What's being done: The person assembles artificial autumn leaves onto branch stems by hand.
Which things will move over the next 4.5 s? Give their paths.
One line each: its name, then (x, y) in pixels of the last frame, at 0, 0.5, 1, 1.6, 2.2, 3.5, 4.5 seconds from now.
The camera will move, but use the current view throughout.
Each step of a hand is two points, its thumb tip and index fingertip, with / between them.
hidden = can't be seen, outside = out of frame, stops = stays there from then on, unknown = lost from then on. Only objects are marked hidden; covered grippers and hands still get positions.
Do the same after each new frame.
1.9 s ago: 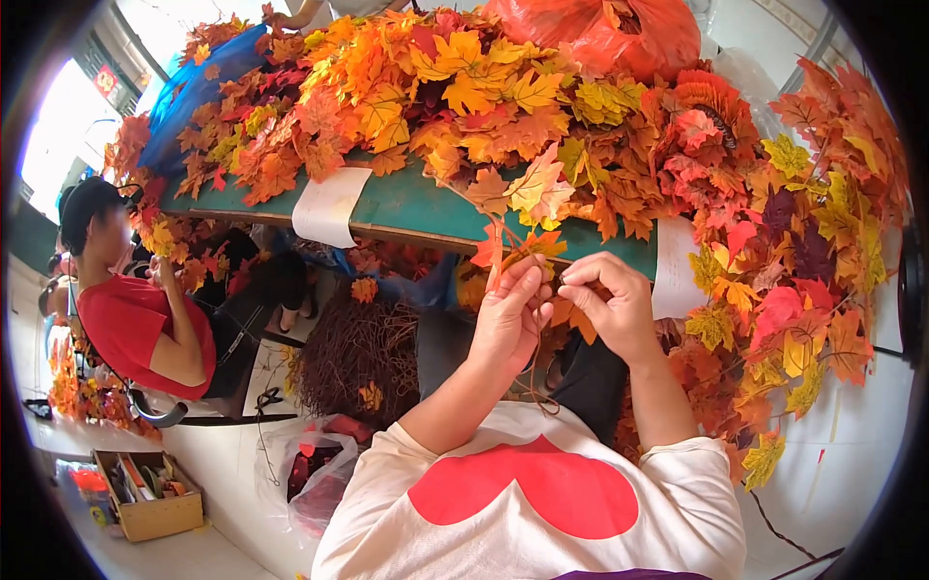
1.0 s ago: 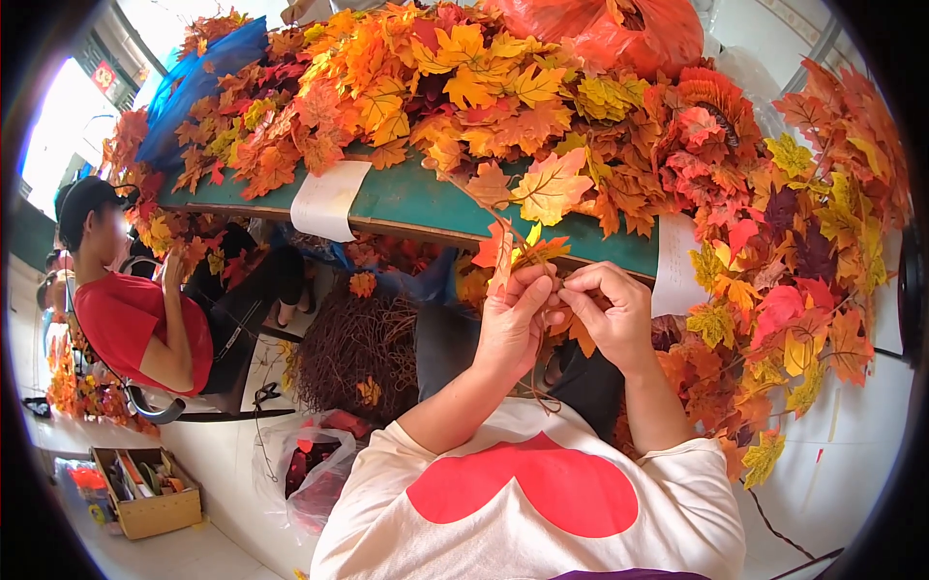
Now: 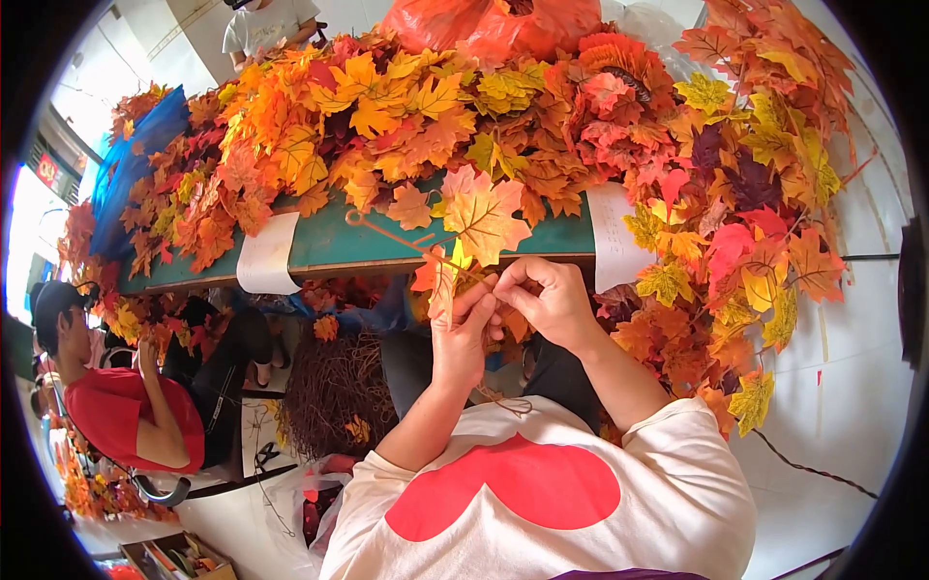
branch stem with autumn leaves: (464, 267) (497, 252) (491, 248) (451, 286) (436, 256) (419, 259) (439, 271)
red-orange maple leaf sprig: hidden hidden hidden hidden (635, 107) (576, 206) (499, 350)
left hand: (490, 297)/(491, 276) (489, 298)/(506, 286) (496, 310)/(510, 300) (488, 337)/(495, 321) (443, 318)/(443, 311) (424, 301)/(430, 290) (455, 307)/(460, 299)
right hand: (503, 286)/(505, 281) (521, 255)/(530, 256) (520, 254)/(532, 251) (470, 273)/(464, 259) (640, 100)/(648, 102) (584, 198)/(588, 209) (485, 329)/(494, 319)

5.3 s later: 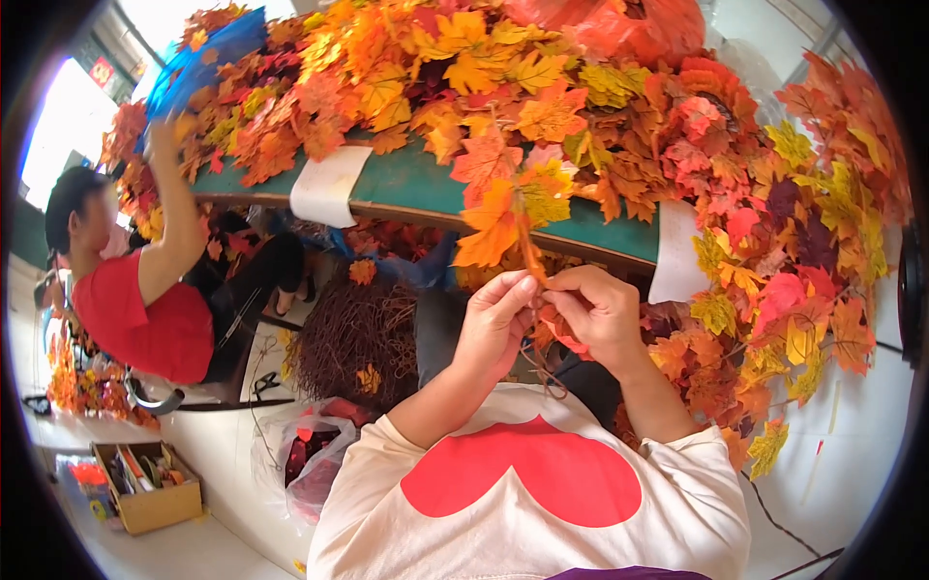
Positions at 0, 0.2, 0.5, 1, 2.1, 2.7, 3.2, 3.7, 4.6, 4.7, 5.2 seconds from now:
branch stem with autumn leaves: (523, 235) (508, 241) (540, 238) (556, 231) (471, 226) (398, 226) (417, 215) (450, 222) (457, 203) (467, 209) (460, 237)
red-orange maple leaf sprig: (562, 328) (550, 328) (571, 319) (589, 294) (444, 258) (368, 270) (388, 264) (412, 263) (414, 242) (422, 246) (458, 298)
yellow maple leaf sprig: hidden hidden hidden hidden hidden hidden (488, 66) (503, 76) (577, 173) (587, 239) (559, 316)
left hand: (530, 282)/(534, 275) (517, 287)/(518, 285) (540, 278)/(545, 272) (544, 288)/(558, 284) (466, 276)/(483, 260) (402, 277)/(412, 263) (422, 278)/(436, 267) (453, 273)/(469, 263) (477, 237)/(486, 227) (492, 241)/(501, 235) (517, 269)/(517, 264)
right hand: (555, 293)/(559, 287) (540, 300)/(543, 291) (558, 278)/(559, 264) (563, 262)/(561, 253) (588, 172)/(582, 170) (521, 112)/(517, 110) (520, 85)/(522, 79) (533, 58)/(531, 53) (607, 159)/(599, 147) (599, 217)/(597, 211) (550, 290)/(552, 257)

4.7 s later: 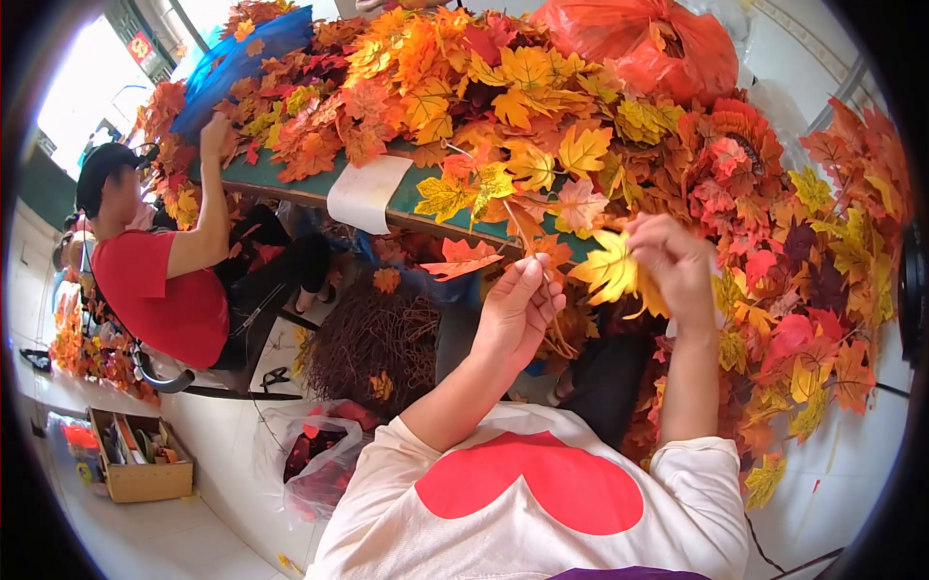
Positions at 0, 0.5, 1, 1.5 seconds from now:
branch stem with autumn leaves: (511, 229) (502, 256) stops
red-orange maple leaf sprig: (464, 260) (493, 313) (501, 320) (500, 323)
yellow maple leaf sprig: (621, 270) (587, 340) (586, 343) (592, 356)
left hand: (531, 262)/(540, 257) (552, 292)/(552, 287) (556, 300)/(550, 293) (554, 300)/(551, 294)
right hand: (634, 250)/(633, 244) (582, 315)/(587, 284) (577, 318)/(585, 291) (579, 321)/(595, 316)

